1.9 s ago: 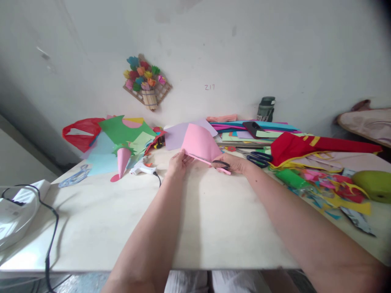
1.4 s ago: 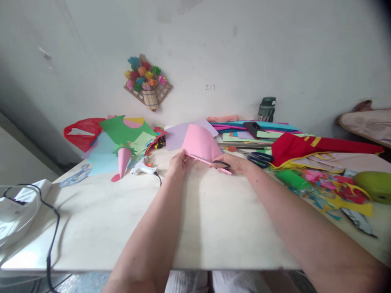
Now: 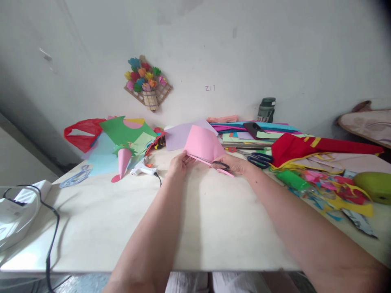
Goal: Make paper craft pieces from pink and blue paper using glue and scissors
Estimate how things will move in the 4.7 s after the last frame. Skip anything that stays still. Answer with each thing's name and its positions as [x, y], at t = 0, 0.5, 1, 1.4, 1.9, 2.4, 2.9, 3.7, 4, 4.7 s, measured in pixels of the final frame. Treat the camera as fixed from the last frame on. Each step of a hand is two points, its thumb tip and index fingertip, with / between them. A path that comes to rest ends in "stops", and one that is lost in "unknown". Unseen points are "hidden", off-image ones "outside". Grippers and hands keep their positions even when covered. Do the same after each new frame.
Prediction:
left hand: [186, 152]/[188, 151] [187, 152]/[188, 152] [187, 153]/[188, 152] [186, 152]/[188, 151] [187, 153]/[189, 152] [188, 153]/[189, 151] [187, 153]/[188, 152] [192, 155]/[193, 153] stops

